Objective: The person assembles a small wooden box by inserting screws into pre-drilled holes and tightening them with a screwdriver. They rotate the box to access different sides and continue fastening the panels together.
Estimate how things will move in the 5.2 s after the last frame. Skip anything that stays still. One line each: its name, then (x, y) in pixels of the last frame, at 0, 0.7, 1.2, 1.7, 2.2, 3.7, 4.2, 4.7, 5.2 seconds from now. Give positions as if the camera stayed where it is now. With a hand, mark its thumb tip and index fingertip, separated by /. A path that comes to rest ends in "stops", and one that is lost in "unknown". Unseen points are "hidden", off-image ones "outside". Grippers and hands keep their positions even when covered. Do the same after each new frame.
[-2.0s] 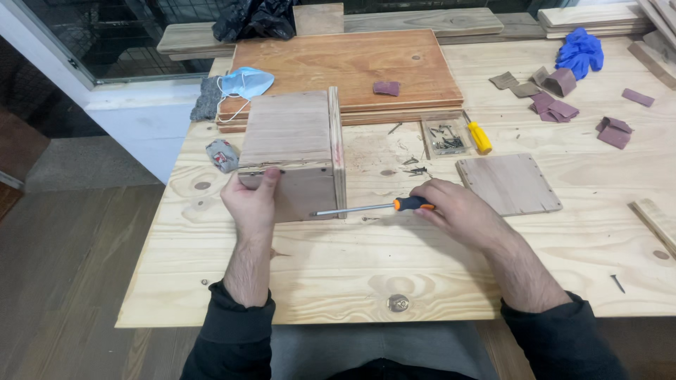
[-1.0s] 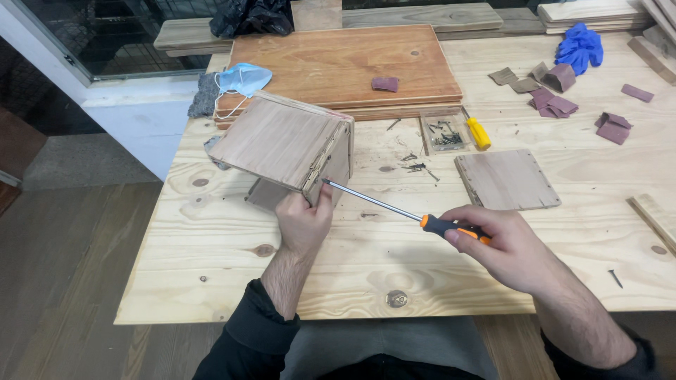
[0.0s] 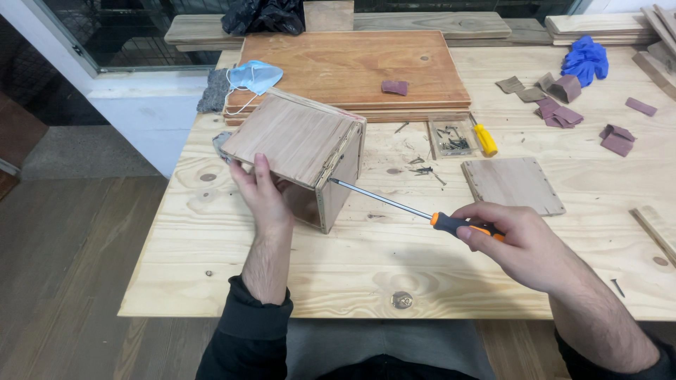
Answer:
black and orange screwdriver: (428, 216) (428, 211) (430, 209) (434, 204) (433, 207) (431, 206) (428, 207) (433, 201) (426, 212)
left hand: (253, 161)/(244, 150) (255, 153)/(229, 133) stops
right hand: (463, 231)/(451, 229) (460, 221)/(469, 239) (470, 227)/(472, 204) (477, 213)/(477, 198) (470, 211)/(475, 204) (467, 200)/(473, 237) (464, 209)/(475, 236) (459, 223)/(475, 204) (447, 223)/(446, 244)

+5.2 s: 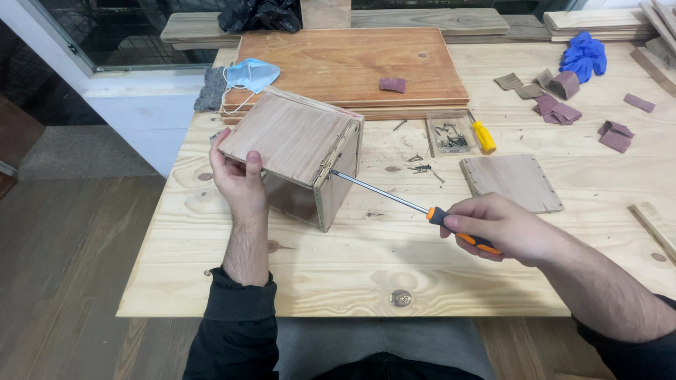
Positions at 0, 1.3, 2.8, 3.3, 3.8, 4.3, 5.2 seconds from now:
small wooden box: (295, 153) (295, 154) (283, 148) stops
black and orange screwdriver: (425, 211) (430, 205) (423, 182) (426, 180) (424, 185) stops
small dark screw: (332, 171) (332, 171) (327, 156) stops
left hand: (252, 151)/(227, 133) (252, 150)/(225, 132) (247, 147)/(214, 135) stops
right hand: (446, 222)/(444, 243) (447, 217)/(452, 200) (452, 188)/(455, 208) (452, 193)/(455, 175) (448, 191)/(433, 200) (439, 199)/(444, 188) (443, 203)/(451, 205)

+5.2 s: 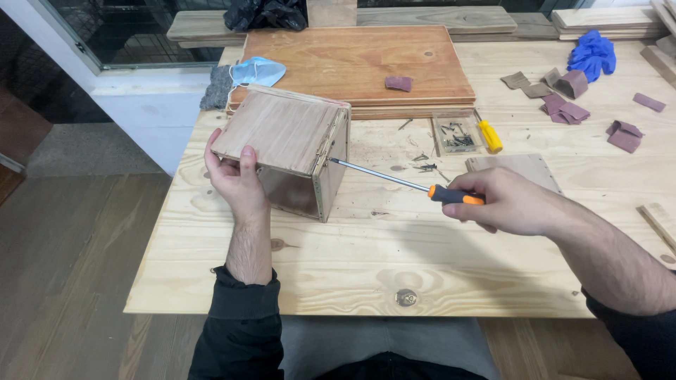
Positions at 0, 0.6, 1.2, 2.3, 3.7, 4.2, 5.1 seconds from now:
black and orange screwdriver: (427, 190) (431, 180) (427, 194) (433, 176) (435, 179) stops
right hand: (448, 206)/(456, 207) (448, 183)/(457, 174) (449, 198)/(446, 219) (457, 188)/(453, 171) (469, 187)/(452, 186) (467, 184)/(476, 196) (474, 189)/(461, 186)

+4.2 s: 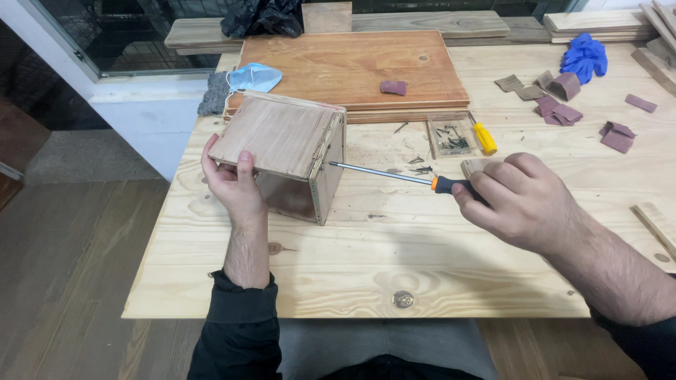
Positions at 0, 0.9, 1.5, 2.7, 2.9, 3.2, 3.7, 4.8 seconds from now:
black and orange screwdriver: (428, 182) (430, 183) (430, 182) (427, 199) (428, 194) (431, 185) stops
right hand: (460, 185)/(469, 196) (467, 190)/(455, 187) (464, 200)/(463, 173) (449, 217)/(462, 229) (463, 200)/(456, 217) (464, 204)/(459, 182) (467, 190)/(473, 168) (473, 179)/(481, 194)

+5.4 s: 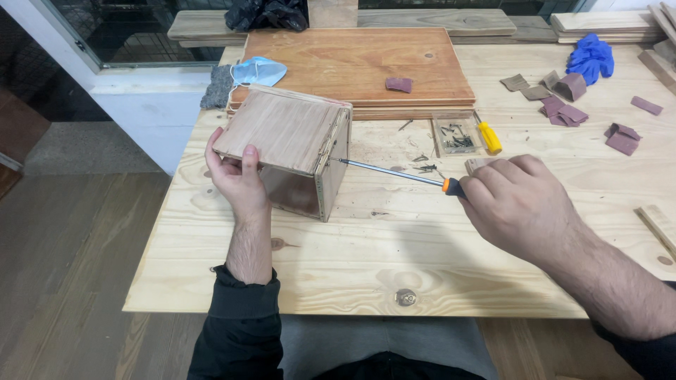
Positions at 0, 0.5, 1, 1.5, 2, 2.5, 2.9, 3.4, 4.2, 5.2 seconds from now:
black and orange screwdriver: (439, 184) (441, 181) (442, 179) (443, 182) (442, 182) (443, 182) (436, 196) (406, 214) (392, 216) (390, 208)
small dark screw: (337, 159) (338, 159) (338, 160) (339, 160) (339, 160) (340, 159) (340, 159) (340, 159) (340, 159) (385, 131)
right hand: (462, 185)/(475, 188) (465, 192)/(467, 183) (454, 181)/(463, 166) (463, 176)/(469, 183) (464, 177)/(468, 180) (456, 181)/(458, 178) (447, 197)/(443, 183) (419, 222)/(415, 210) (388, 219)/(386, 209) (392, 137)/(392, 134)

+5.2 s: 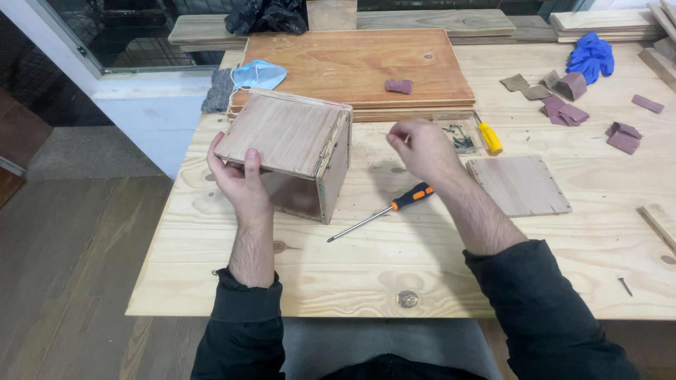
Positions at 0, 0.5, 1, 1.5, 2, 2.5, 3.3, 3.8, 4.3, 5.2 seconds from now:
black and orange screwdriver: (389, 209) (389, 209) (394, 219) (434, 180) (433, 178) (433, 178) (434, 178) (431, 175) (433, 180) (385, 224)
small dark screw: (384, 134) (424, 155) hidden hidden hidden hidden hidden hidden hidden hidden
right hand: (391, 139)/(391, 136) (437, 160)/(431, 152) (424, 221)/(414, 206) (476, 191)/(469, 175) (475, 185)/(469, 170) (475, 184)/(470, 170) (479, 181)/(471, 168) (474, 190)/(462, 168) (468, 191)/(474, 169) (404, 230)/(407, 216)

